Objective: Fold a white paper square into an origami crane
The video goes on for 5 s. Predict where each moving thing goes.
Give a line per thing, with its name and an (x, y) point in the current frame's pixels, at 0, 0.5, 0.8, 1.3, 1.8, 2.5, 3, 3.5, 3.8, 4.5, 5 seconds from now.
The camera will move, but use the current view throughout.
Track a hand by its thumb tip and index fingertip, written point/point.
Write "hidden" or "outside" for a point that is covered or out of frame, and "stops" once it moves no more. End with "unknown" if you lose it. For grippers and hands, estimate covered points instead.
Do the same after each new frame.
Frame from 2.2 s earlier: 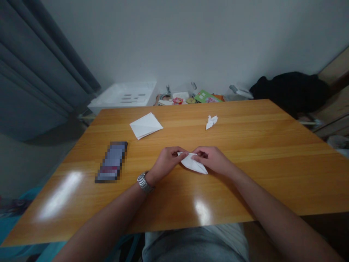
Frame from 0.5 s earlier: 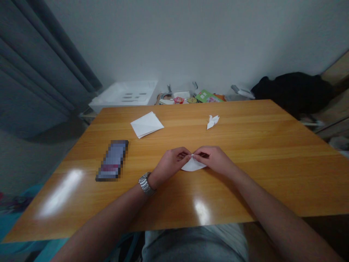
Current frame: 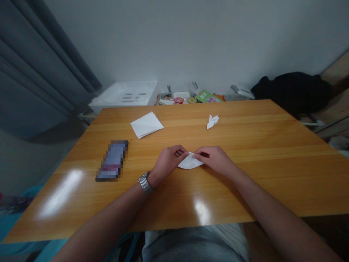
partly folded white origami paper: (190, 161) (191, 153) (191, 157) (189, 161) (189, 162) (192, 154) (193, 158) (193, 158) (192, 156) (191, 153) (192, 151)
left hand: (189, 153)/(188, 156) (185, 151)/(184, 154) (188, 153)/(186, 151) (187, 153)/(186, 155) (188, 155)/(188, 156) (188, 153)/(184, 154) (190, 154)/(190, 154) (189, 155)/(190, 153) (188, 153)/(188, 152) (186, 151)/(187, 149) (188, 149)/(189, 147)
right hand: (194, 156)/(194, 159) (198, 150)/(197, 152) (198, 151)/(196, 154) (198, 152)/(195, 155) (196, 153)/(194, 155) (194, 153)/(192, 150) (195, 154)/(190, 152) (194, 153)/(190, 154) (193, 155)/(192, 156) (195, 151)/(191, 147) (197, 147)/(193, 145)

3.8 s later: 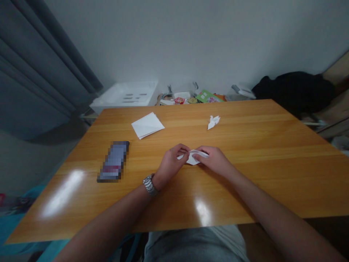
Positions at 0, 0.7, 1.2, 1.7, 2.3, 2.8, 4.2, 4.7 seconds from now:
partly folded white origami paper: (193, 156) (192, 154) (193, 152) (190, 150) (190, 150) (189, 153) stops
left hand: (189, 154)/(189, 152) (187, 152)/(188, 150) (189, 150)/(190, 148) (185, 149)/(186, 146) (184, 149)/(186, 147) (188, 149)/(187, 149) (186, 146)/(186, 149) (188, 149)/(186, 151)
right hand: (194, 155)/(193, 156) (196, 152)/(192, 147) (198, 148)/(194, 146) (197, 148)/(191, 144) (197, 149)/(192, 147) (196, 152)/(192, 147) (199, 148)/(194, 149) (198, 148)/(194, 150)

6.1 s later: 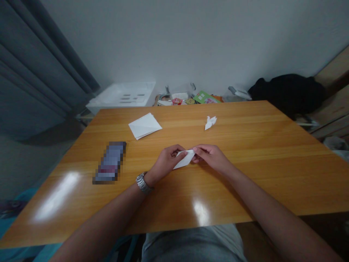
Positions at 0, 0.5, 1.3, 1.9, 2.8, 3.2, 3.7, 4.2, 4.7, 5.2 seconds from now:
partly folded white origami paper: (185, 158) (185, 158) (186, 159) (189, 152) (191, 154) (191, 153) (192, 153) (190, 154) stops
left hand: (188, 153)/(186, 156) (189, 155)/(186, 156) (190, 157)/(187, 155) (186, 156)/(188, 148) (192, 166)/(192, 153) (193, 168)/(191, 153) (193, 167)/(191, 153) (191, 166)/(191, 153) (186, 168)/(183, 153) (180, 166)/(173, 151)
right hand: (194, 149)/(190, 154) (193, 150)/(190, 155) (192, 152)/(193, 160) (195, 147)/(197, 153) (191, 160)/(188, 148) (195, 159)/(191, 148) (207, 157)/(205, 145) (191, 166)/(189, 150) stops

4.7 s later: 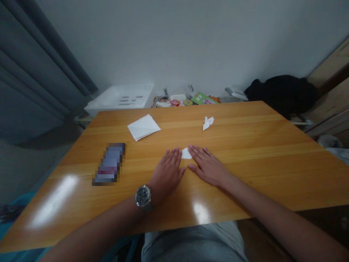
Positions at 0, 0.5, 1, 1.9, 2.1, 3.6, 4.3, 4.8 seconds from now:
left hand: (185, 169)/(182, 153) (179, 167)/(172, 152) (187, 172)/(188, 158) (185, 170)/(188, 157) (187, 169)/(188, 157) (186, 155)/(185, 155) stops
right hand: (190, 166)/(188, 150) (189, 167)/(188, 150) (186, 164)/(186, 148) (199, 160)/(197, 146) (198, 160)/(197, 146) (189, 155)/(187, 154) stops

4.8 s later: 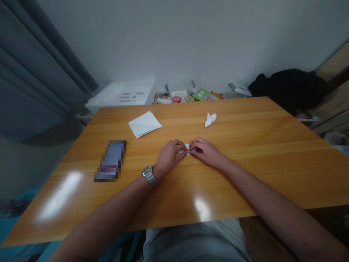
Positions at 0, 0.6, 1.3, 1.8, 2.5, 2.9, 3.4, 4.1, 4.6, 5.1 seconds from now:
left hand: (187, 152)/(187, 152) (187, 153)/(188, 152) (186, 150)/(187, 149) (186, 156)/(188, 152) (183, 158)/(186, 148) (180, 158)/(184, 151) (182, 158)/(186, 148) (184, 156)/(184, 148) (182, 157)/(185, 149) (182, 158)/(184, 151)
right hand: (191, 151)/(190, 153) (191, 152)/(191, 154) (191, 150)/(189, 152) (194, 156)/(186, 153) (193, 157)/(187, 149) (198, 155)/(188, 150) (196, 156)/(188, 148) (193, 165)/(186, 156) (194, 156)/(187, 149) (194, 157)/(186, 150)

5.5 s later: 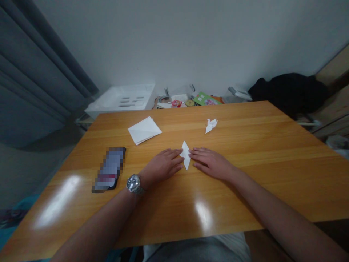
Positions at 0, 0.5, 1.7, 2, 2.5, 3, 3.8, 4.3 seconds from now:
left hand: (183, 167)/(184, 162) (178, 163)/(180, 159) (178, 166)/(178, 158) (177, 163)/(176, 156) (186, 162)/(187, 158) (186, 160)/(187, 160) (185, 158)/(186, 159) (184, 156)/(184, 158)
right hand: (195, 165)/(188, 157) (192, 166)/(186, 161) (190, 162)/(187, 159) (190, 161)/(187, 159) (190, 160)/(187, 159) (190, 159)/(188, 160) stops

